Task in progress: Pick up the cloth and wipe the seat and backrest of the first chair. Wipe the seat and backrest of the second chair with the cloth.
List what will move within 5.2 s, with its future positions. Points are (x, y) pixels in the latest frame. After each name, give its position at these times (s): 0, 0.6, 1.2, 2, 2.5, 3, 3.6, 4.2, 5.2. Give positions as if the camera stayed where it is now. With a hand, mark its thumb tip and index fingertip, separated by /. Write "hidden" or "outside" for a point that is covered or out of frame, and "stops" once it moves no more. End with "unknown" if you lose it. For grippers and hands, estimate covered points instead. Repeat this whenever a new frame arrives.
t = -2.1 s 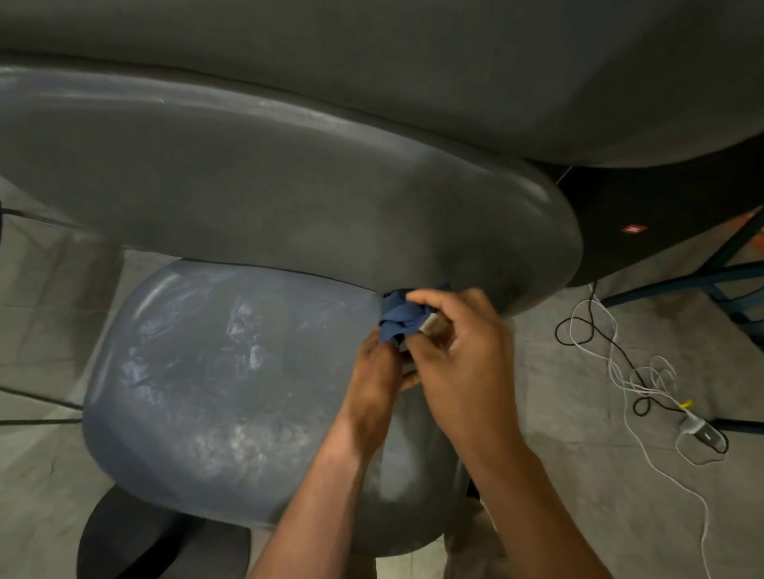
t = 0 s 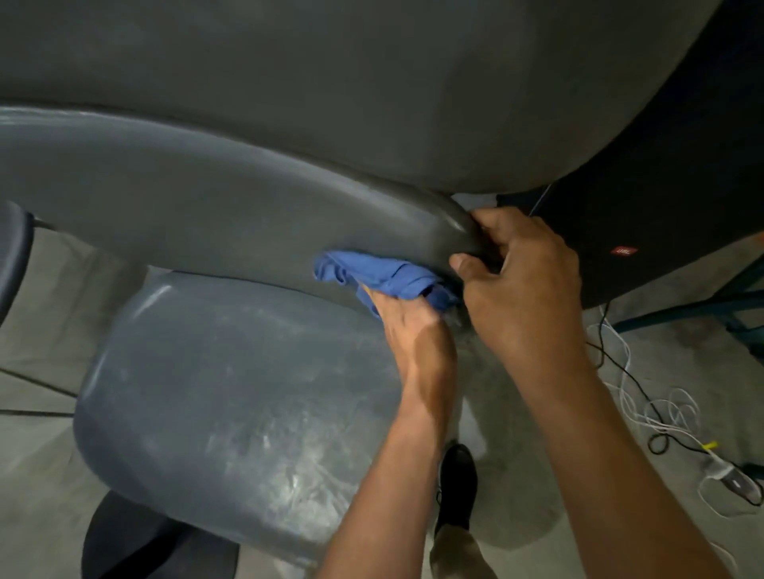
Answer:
blue cloth: (384, 278) (394, 244) (347, 300) hidden hidden hidden hidden hidden hidden
left hand: (415, 277)/(375, 257) (407, 250)/(353, 235) (342, 286)/(294, 264) outside unknown
right hand: (455, 255)/(468, 214) (486, 293)/(481, 240) (391, 319)/(375, 293) unknown

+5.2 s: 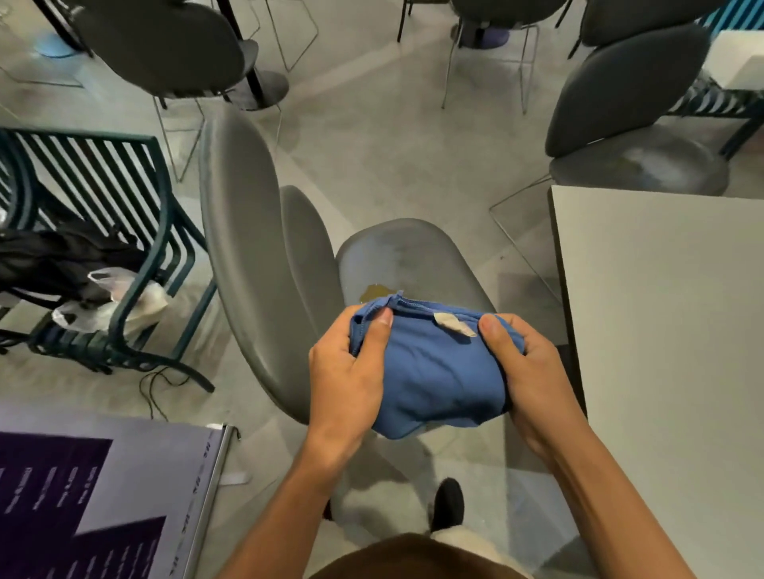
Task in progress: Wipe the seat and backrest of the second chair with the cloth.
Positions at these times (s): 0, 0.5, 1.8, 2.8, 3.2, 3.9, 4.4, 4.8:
blue cloth: (434, 368) (309, 287) (281, 182) (286, 99) (296, 91) (275, 68) (306, 51) (359, 71)
left hand: (383, 308)/(397, 305) (279, 199)/(292, 209) (313, 104)/(303, 125) (321, 49)/(314, 62) (331, 46)/(327, 59) (321, 51)/(313, 61) (353, 43)/(345, 55) (399, 65)/(393, 71)
right hand: (486, 316)/(468, 328) (383, 242)/(368, 256) (334, 169)/(333, 193) (321, 84)/(321, 114) (328, 76)/(323, 102) (275, 49)/(279, 87) (302, 38)/(298, 62) (354, 81)/(343, 84)

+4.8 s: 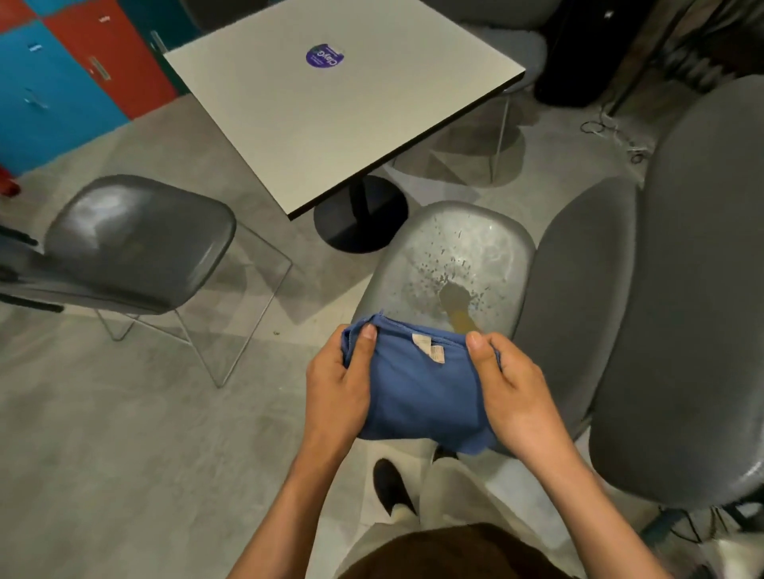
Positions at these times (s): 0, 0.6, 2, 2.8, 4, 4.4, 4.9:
blue cloth: (420, 384) (425, 280) (385, 338) (397, 336) (458, 252) (460, 256) (447, 288)
left hand: (367, 325)/(380, 330) (398, 240)/(403, 247) (406, 314)/(402, 319) (398, 364)/(416, 354) (469, 269)/(480, 258) (459, 269)/(472, 262) (448, 304)/(462, 298)
right hand: (473, 335)/(474, 373) (471, 266)/(458, 282) (408, 356)/(402, 358) (422, 367)/(433, 368) (420, 353)/(442, 360) (429, 357)/(449, 363) (433, 359)/(453, 365)

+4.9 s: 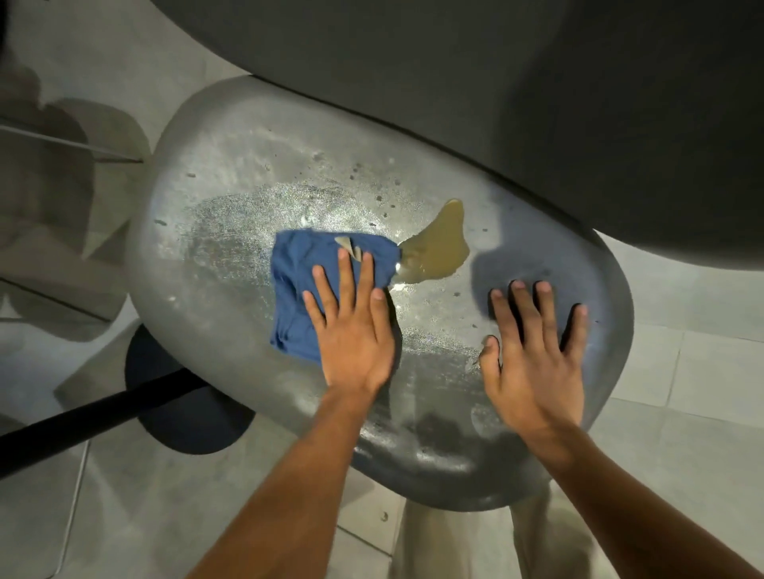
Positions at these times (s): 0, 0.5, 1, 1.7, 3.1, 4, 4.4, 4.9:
blue cloth: (334, 290) (279, 297) (361, 207) (375, 265) (438, 280) (537, 282) (398, 211) (195, 184)
left hand: (372, 292)/(358, 256) (317, 288)/(295, 258) (408, 209)/(402, 170) (393, 289)/(401, 252) (469, 295)/(470, 252) (573, 305)/(591, 265) (427, 223)/(430, 186) (208, 182)/(188, 146)
right hand: (497, 337)/(509, 291) (500, 335)/(510, 290) (498, 337)/(509, 290) (553, 369)/(553, 322) (573, 367)/(601, 328) (586, 365)/(623, 332) (485, 289)/(504, 245) (432, 277)/(462, 235)

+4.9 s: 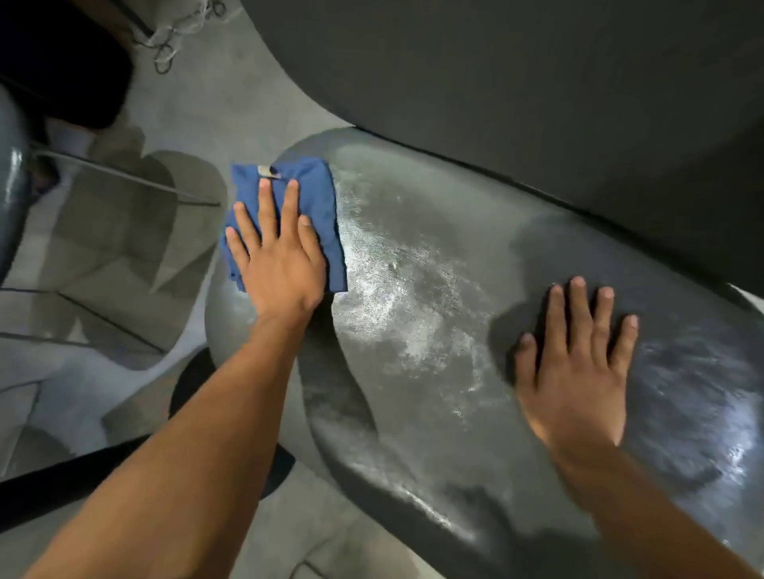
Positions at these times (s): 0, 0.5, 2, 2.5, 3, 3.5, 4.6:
blue cloth: (286, 224) (345, 196) (731, 379) (523, 452) (538, 494) (442, 421) (322, 332)
left hand: (300, 223)/(285, 189) (387, 190)/(367, 155) outside (563, 473)/(549, 416) (570, 549)/(570, 488) (491, 475)/(484, 421) (349, 364)/(356, 323)
right hand: (534, 336)/(569, 291) (535, 337)/(570, 290) outside outside (699, 480)/(722, 414) (560, 430)/(573, 372) (478, 411)/(498, 352)

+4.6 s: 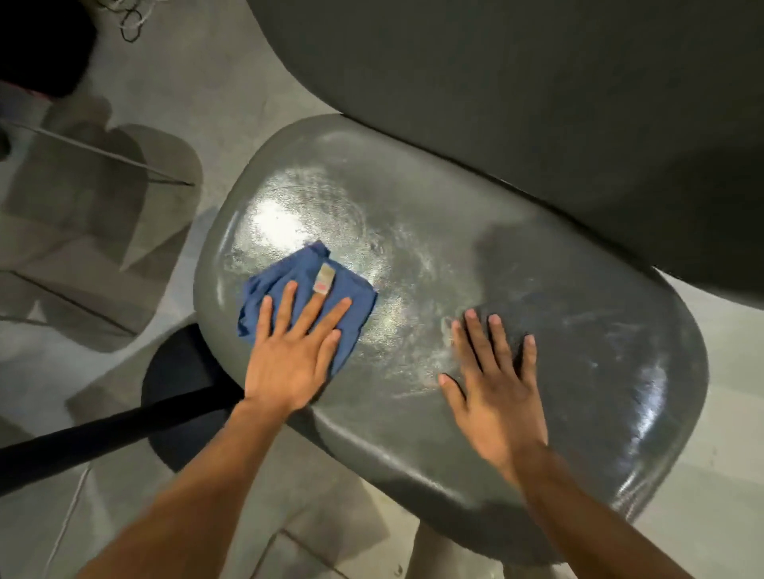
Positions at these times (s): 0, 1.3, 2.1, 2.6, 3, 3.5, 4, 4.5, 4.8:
blue cloth: (308, 304) (494, 414) (613, 379) (636, 334) (632, 355) (637, 325) (624, 417) (565, 492) (555, 497)
left hand: (333, 334)/(339, 298) (523, 462)/(529, 419) (672, 421)/(678, 373) (559, 417)/(553, 370) (476, 402)/(461, 361) (473, 402)/(460, 360) (474, 403)/(462, 360) (473, 403)/(462, 360) (411, 393)/(403, 356)
right hand: (447, 373)/(465, 322) (667, 437)/(694, 384) (720, 444)/(717, 400) (625, 373)/(660, 331) (617, 407)/(658, 369) (625, 361)/(699, 343) (634, 410)/(719, 396) (545, 480)/(601, 457) (539, 478)/(583, 451)

